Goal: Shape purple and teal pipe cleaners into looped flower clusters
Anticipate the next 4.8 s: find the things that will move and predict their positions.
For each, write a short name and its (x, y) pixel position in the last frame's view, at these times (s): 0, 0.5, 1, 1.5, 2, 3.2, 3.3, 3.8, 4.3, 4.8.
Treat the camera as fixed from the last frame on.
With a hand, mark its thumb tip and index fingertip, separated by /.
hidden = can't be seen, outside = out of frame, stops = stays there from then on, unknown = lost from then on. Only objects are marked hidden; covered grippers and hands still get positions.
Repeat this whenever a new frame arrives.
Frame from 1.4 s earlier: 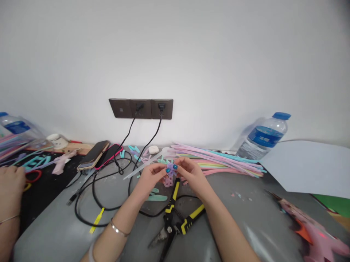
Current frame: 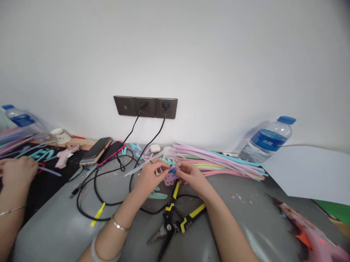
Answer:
purple pipe cleaner flower: (172, 173) (172, 176) (172, 174) (171, 177) (171, 176) (172, 177) (172, 178) (171, 186) (170, 187) (172, 173)
left hand: (167, 170)/(170, 170) (168, 170)/(168, 175) (163, 165)/(166, 164) (164, 170)/(167, 172) (165, 168)/(167, 170) (172, 173)/(170, 174) (172, 176)/(169, 176) (171, 182)/(169, 186) (171, 183)/(167, 187) (169, 172)/(166, 173)
right hand: (171, 168)/(175, 172) (172, 172)/(177, 177) (172, 170)/(175, 172) (172, 173)/(175, 177) (174, 173)/(176, 178) (174, 170)/(174, 170) (173, 172)/(174, 172) (175, 180)/(171, 180) (175, 183)/(171, 184) (178, 163)/(174, 165)

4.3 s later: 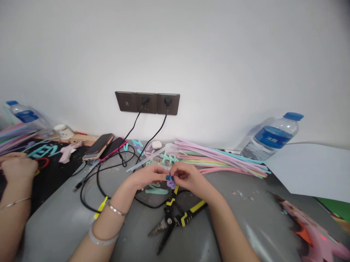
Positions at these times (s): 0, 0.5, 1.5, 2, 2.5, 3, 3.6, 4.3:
purple pipe cleaner flower: (171, 183) (173, 169) (173, 161) (173, 166) (174, 160) (172, 162) (173, 166) (173, 172)
left hand: (172, 179)/(167, 182) (170, 168)/(167, 169) (170, 161)/(167, 162) (171, 166)/(168, 167) (171, 162)/(170, 161) (174, 165)/(170, 169) (174, 169)/(172, 170) (175, 168)/(172, 171)
right hand: (176, 178)/(172, 179) (179, 159)/(175, 161) (174, 163)/(175, 159) (175, 167)/(176, 165) (176, 162)/(176, 158) (175, 163)/(178, 159) (176, 164)/(176, 164) (172, 169)/(174, 171)

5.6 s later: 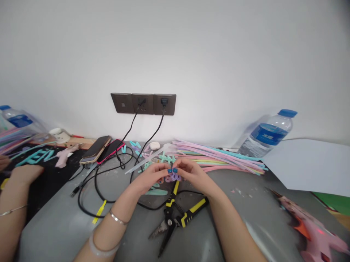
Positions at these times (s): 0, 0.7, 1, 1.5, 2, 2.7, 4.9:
purple pipe cleaner flower: (173, 176) (174, 174) (177, 171) (172, 166) (171, 165) (169, 168) (178, 173)
pink hot glue gun: (307, 223) (307, 223) (307, 223) (307, 223) (307, 223) (307, 223) outside
left hand: (173, 171)/(171, 175) (172, 167)/(170, 171) (170, 169)/(172, 166) (167, 165)/(166, 164) (168, 166)/(167, 163) (168, 167)/(168, 168) (181, 176)/(174, 170)
right hand: (173, 168)/(174, 171) (173, 165)/(174, 168) (174, 164)/(174, 163) (173, 164)/(174, 162) (172, 163)/(173, 164) (172, 166)/(172, 167) (313, 234)/(317, 249)

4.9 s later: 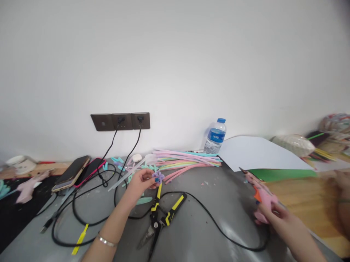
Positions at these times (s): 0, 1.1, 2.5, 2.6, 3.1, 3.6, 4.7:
purple pipe cleaner flower: (158, 177) (165, 190) (165, 191) (165, 191) (163, 188) (154, 173) (149, 172)
pink hot glue gun: (261, 194) (205, 191) (203, 195) (204, 193) (237, 184) hidden (239, 190)
left hand: (160, 178)/(155, 176) (164, 194)/(155, 186) (164, 196)/(156, 187) (164, 196)/(156, 187) (162, 192)/(154, 185) (153, 177)/(148, 174) (147, 173)/(144, 169)
right hand: (252, 201)/(258, 211) (197, 204)/(211, 221) (197, 208)/(212, 223) (197, 207)/(210, 220) (232, 187)/(227, 197) unknown

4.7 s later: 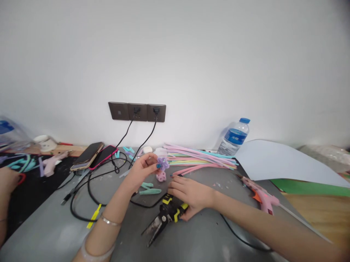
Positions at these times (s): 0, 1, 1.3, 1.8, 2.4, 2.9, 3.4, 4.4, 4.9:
purple pipe cleaner flower: (162, 164) (167, 172) stops
yellow and black pliers: (167, 213) (202, 188) (198, 190) (197, 191) (197, 191) (197, 193) (197, 194) stops
left hand: (162, 164)/(158, 161) (165, 170)/(164, 168) (165, 172)/(164, 169) (166, 172)/(164, 170) (166, 173)/(164, 170) (166, 174)/(164, 169) (166, 171)/(168, 168) stops
right hand: (179, 220)/(167, 196) (206, 203)/(200, 188) (203, 204)/(198, 190) (201, 203)/(199, 193) (201, 204)/(202, 196) (200, 206)/(199, 197) (200, 208)/(196, 197) (202, 209)/(197, 197) (200, 210)/(197, 201)

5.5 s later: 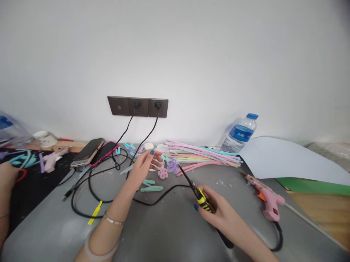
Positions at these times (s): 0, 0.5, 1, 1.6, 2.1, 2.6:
purple pipe cleaner flower: (173, 167) (174, 178) (176, 173) stops
yellow and black pliers: (200, 197) (201, 207) (201, 203) stops
left hand: (156, 151)/(160, 155) (161, 155)/(166, 163) (164, 162)/(168, 174) (165, 163)/(169, 173) stops
right hand: (200, 206)/(200, 204) (204, 220)/(201, 216) (202, 215)/(201, 212) stops

